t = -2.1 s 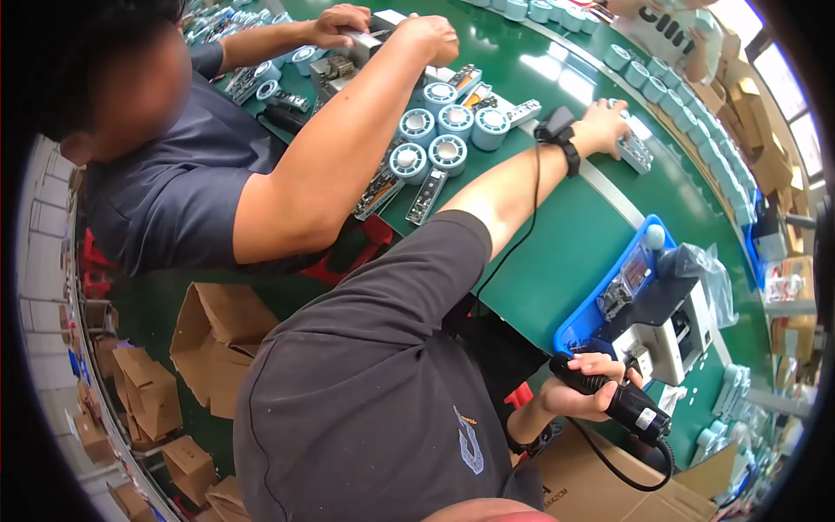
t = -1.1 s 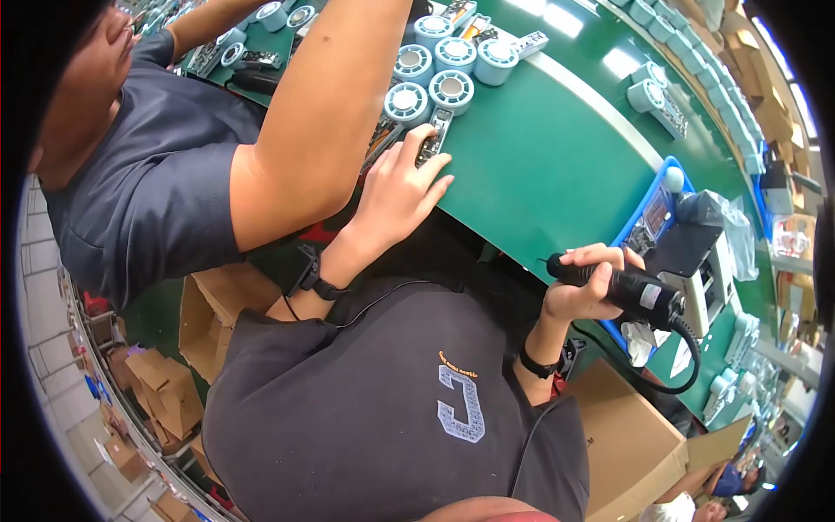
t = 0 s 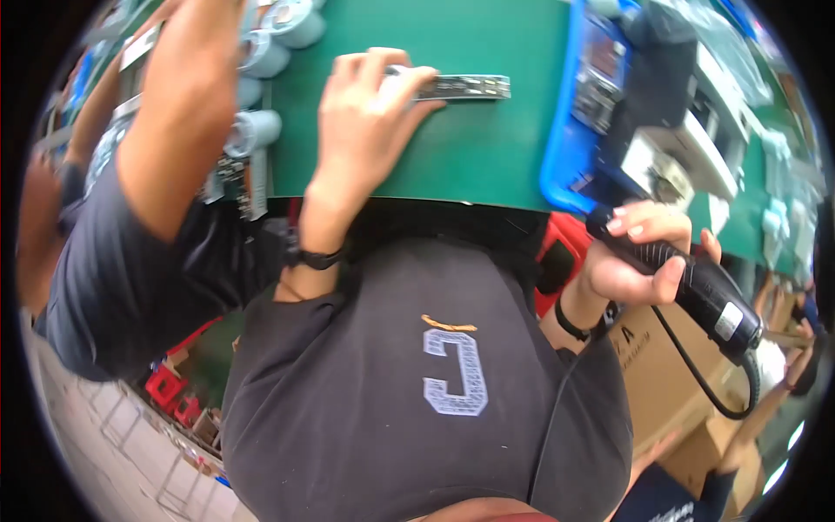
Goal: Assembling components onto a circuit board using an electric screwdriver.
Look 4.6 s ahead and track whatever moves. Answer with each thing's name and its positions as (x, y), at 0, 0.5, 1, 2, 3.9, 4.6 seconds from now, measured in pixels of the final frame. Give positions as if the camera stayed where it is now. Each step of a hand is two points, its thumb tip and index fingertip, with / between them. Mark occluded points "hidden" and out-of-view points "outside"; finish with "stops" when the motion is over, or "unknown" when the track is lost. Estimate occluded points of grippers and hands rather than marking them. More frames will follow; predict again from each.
black electric screwdriver: (678, 278) (753, 278) (741, 233) (650, 214) (685, 293) (619, 230)
light blue handheld fan with exposed circuit board: (428, 87) (465, 159) (470, 155) (463, 159) (479, 168) (467, 163)
left hand: (429, 106)/(434, 75) (457, 170)/(472, 147) (463, 161)/(473, 146) (472, 166)/(478, 149) (471, 174)/(475, 156) (473, 173)/(480, 152)
right hand: (689, 277)/(712, 222) (768, 267)/(786, 237) (757, 229)/(743, 184) (673, 188)/(701, 123) (731, 307)/(731, 262) (633, 217)/(644, 174)

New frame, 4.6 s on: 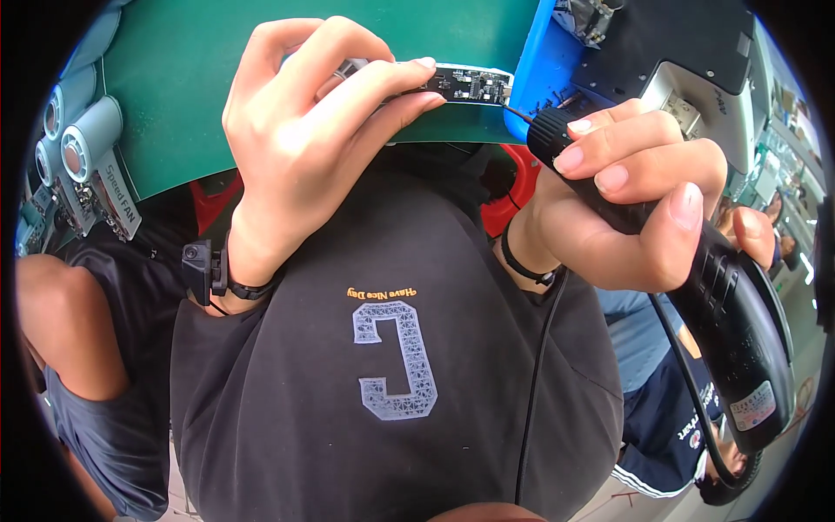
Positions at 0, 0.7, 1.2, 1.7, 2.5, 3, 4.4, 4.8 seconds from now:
black electric screwdriver: (678, 241) (677, 254) (725, 303) (745, 240) (692, 273) (660, 199) (695, 252) (676, 223)
light blue handheld fan with exposed circuit board: (407, 81) (412, 78) (413, 78) (415, 78) (391, 77) (372, 72) (394, 71) (395, 75)
left hand: (413, 91)/(428, 62) (417, 86)/(430, 62) (409, 86)/(422, 62) (408, 89)/(423, 64) (405, 78)/outside (418, 68)/outside (416, 75)/(379, 2) (427, 87)/(392, 11)
right hand: (700, 228)/(733, 181) (675, 215)/(665, 175) (759, 327)/(787, 313) (783, 257)/(779, 236) (756, 337)/(720, 308) (734, 180)/(637, 148) (745, 251)/(698, 237) (707, 206)/(657, 194)

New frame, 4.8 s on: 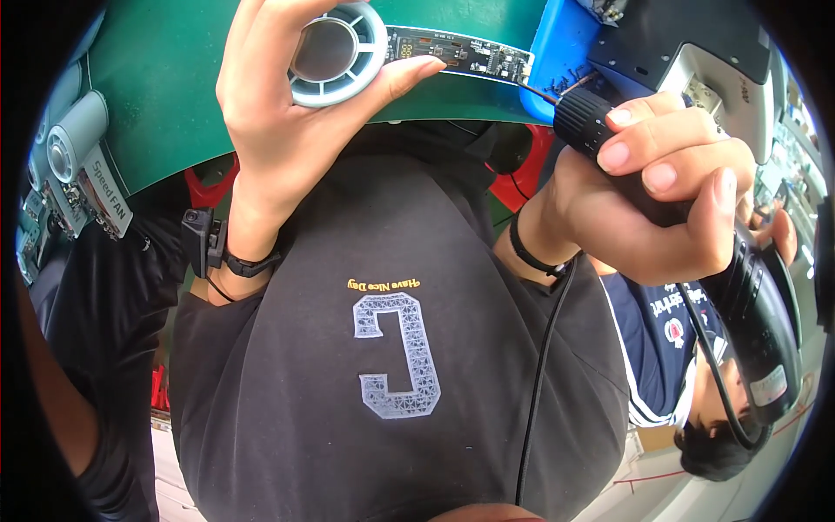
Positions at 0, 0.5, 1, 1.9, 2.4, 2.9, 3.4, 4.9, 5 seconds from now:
black electric screwdriver: (698, 228) (694, 232) (711, 204) (652, 202) (661, 211) (770, 282) (784, 194) (692, 302) (726, 274)
light blue handheld fan with exposed circuit board: (397, 55) (399, 56) (401, 55) (413, 63) (414, 93) (368, 52) (356, 37) (457, 33) (458, 36)
left hand: (432, 69)/outside (428, 67)/outside (435, 73)/outside (417, 84)/outside (417, 101)/(390, 2) (401, 64)/outside (390, 40)/outside (433, 49)/outside (428, 42)/outside
right hand: (731, 214)/(680, 196) (735, 249)/(750, 238) (738, 242)/(809, 238) (630, 252)/(720, 321) (671, 292)/(743, 313) unknown

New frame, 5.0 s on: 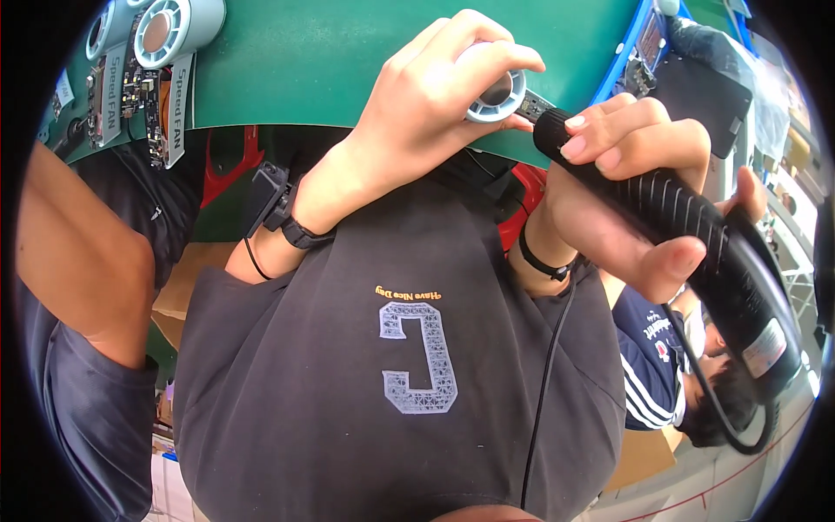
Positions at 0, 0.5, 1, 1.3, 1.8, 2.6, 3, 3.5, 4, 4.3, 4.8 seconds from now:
black electric screwdriver: (685, 228) (669, 195) (669, 148) (641, 201) (660, 222) (686, 205) (687, 198) (683, 192) (681, 172) (684, 190) (680, 224)
light blue handheld fan with exposed circuit board: (522, 102) (513, 89) (508, 69) (503, 72) (504, 73) outside outside outside outside outside hidden
light blue handheld fan with exposed circuit board: (174, 65) (174, 65) (174, 65) (174, 65) (174, 65) (174, 65) (174, 65) (190, 41) (342, 13) (456, 37) (492, 66)
left hand: (520, 105)/(545, 55) (515, 113)/(544, 61) (512, 107)/(538, 61) (496, 102)/(523, 53) (500, 97)/(533, 51) outside (158, 48)/outside (170, 47)/outside outside (463, 10)/outside (499, 82)/(523, 60)
right hand: (699, 312)/(768, 176) (703, 264)/(733, 177) (687, 114)/(682, 74) (587, 167)/(586, 126) (632, 163)/(635, 139) (685, 161)/(705, 143) (664, 160)/(685, 132) (659, 159)/(680, 133) (653, 141)/(671, 114) (668, 162)/(690, 127) (672, 189)/(716, 180)

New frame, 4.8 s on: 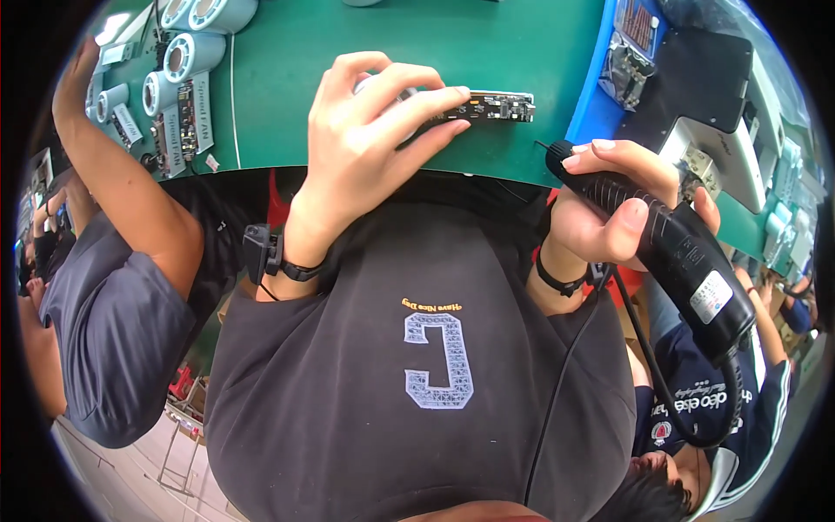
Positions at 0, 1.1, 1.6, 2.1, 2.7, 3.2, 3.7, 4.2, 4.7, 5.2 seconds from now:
black electric screwdriver: (659, 241) (654, 255) (533, 295) (511, 289) (521, 276) (545, 261) (497, 279) (533, 272) (539, 236) (534, 229)
light blue handheld fan with exposed circuit board: (444, 104) (448, 111) (441, 106) (447, 77) (434, 92) (494, 124) (474, 124) (503, 132) (505, 129) (492, 134)
left hand: (450, 119)/(457, 93) (459, 116)/(465, 89) (465, 109)/(457, 82) (465, 73)/(458, 52) (446, 98)/(447, 79) (496, 123)/(502, 106) (484, 135)/(494, 116) (522, 143)/(540, 142) (517, 122)/(542, 125) (504, 125)/(532, 120)
right hand: (636, 197)/(712, 175) (671, 285)/(738, 206) (535, 393)/(589, 332) (467, 244)/(488, 224) (482, 264)/(514, 227) (519, 268)/(551, 228) (468, 267)/(500, 244) (512, 274)/(541, 242) (552, 272)/(559, 223) (569, 255)/(552, 201)

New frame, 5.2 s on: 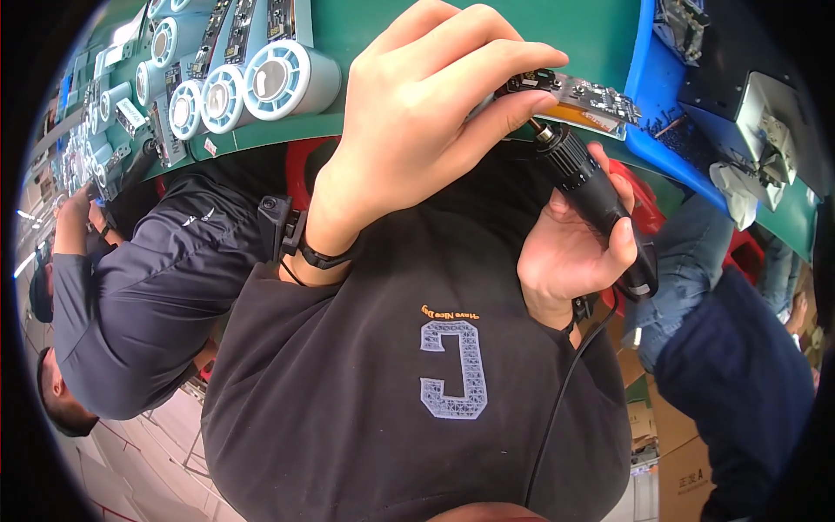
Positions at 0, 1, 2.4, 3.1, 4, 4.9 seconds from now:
black electric screwdriver: (598, 202) (608, 196) (624, 229) (655, 281) (742, 311) (726, 257)
light blue handheld fan with exposed circuit board: (535, 91) (535, 88) (532, 105) (526, 103) (489, 93) (496, 84)
left hand: (543, 77)/(572, 65) (539, 69)/(571, 63) (536, 90)/(570, 91) (519, 112)/(560, 92) (496, 109)/(506, 88) (522, 100)/(520, 74)
right hand: (639, 234)/(616, 168) (648, 220)/(629, 161) (612, 217)/(621, 162) (661, 304)/(682, 233) (739, 466)/(788, 402) (708, 224)/(784, 201)

